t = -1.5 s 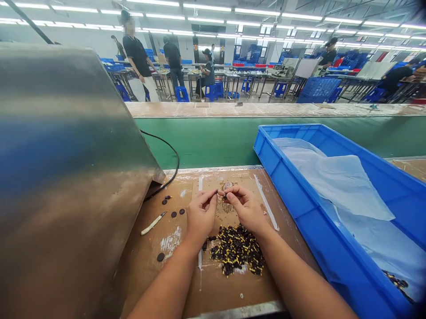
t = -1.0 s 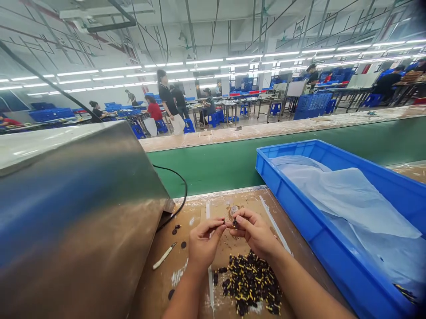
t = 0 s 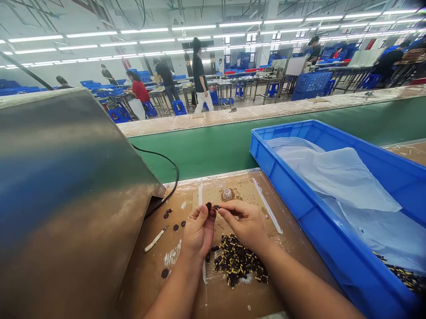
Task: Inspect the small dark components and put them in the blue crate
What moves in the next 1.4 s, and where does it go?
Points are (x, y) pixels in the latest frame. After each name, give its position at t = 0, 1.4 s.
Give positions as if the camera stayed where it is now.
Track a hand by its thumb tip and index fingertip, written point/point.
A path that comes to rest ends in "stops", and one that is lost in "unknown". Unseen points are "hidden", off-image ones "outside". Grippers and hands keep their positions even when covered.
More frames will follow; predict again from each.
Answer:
left hand: (207, 207)/(207, 206) (216, 209)/(215, 204)

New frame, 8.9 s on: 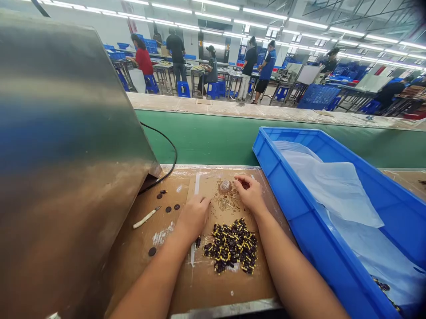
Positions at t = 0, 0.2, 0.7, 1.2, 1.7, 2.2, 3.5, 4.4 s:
small black and yellow component: (236, 179) (232, 179) (228, 181) (226, 181) (229, 180) (232, 184) (211, 198) (212, 199)
left hand: (206, 205)/(211, 202) (208, 206)/(211, 209) (214, 204)/(217, 203) (215, 203)/(219, 201) (215, 203)/(218, 200) (213, 195)/(212, 195) (206, 196)/(205, 194) (209, 199)/(208, 196)
right hand: (236, 181)/(234, 178) (234, 180)/(231, 177) (229, 180)/(224, 180) (228, 180)/(224, 181) (231, 178)/(228, 179) (234, 181)/(232, 183) (214, 203)/(212, 197) (216, 204)/(213, 198)

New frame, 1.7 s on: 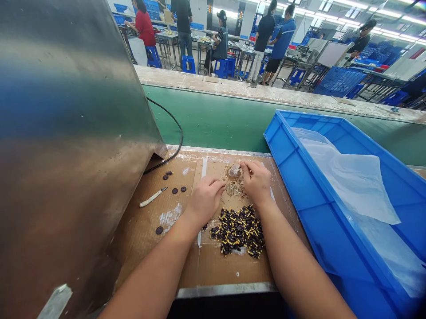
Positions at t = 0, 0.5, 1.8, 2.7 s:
small black and yellow component: (240, 166) (243, 170) (223, 182) (224, 184)
left hand: (224, 188)/(227, 185) (223, 180)/(222, 179) (217, 179)/(215, 178) (221, 183)/(219, 180)
right hand: (243, 164)/(238, 164) (246, 166)/(243, 169) (226, 188)/(224, 181) (228, 189)/(225, 183)

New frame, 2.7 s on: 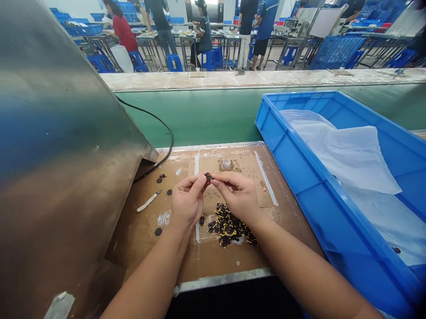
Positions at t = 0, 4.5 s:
left hand: (206, 178)/(205, 176) (169, 312)/outside
right hand: (214, 183)/(209, 178) (198, 214)/(199, 214)

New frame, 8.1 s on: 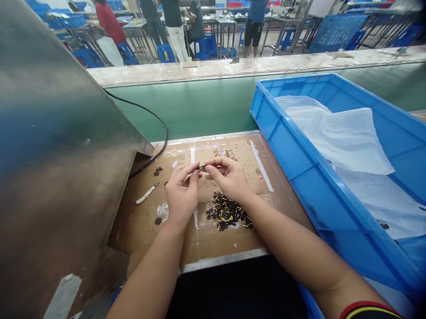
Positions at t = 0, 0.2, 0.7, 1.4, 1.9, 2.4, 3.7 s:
left hand: (200, 171)/(201, 163) (199, 171)/(198, 164) (197, 171)/(195, 166) (198, 170)/(195, 169) (192, 171)/(189, 169) (192, 171)/(191, 169) (198, 177)/(198, 166)
right hand: (206, 169)/(206, 166) (209, 164)/(209, 163) (211, 162)/(209, 160) (209, 167)/(207, 164) (203, 175)/(198, 167) (203, 175)/(198, 168) (205, 176)/(199, 173)

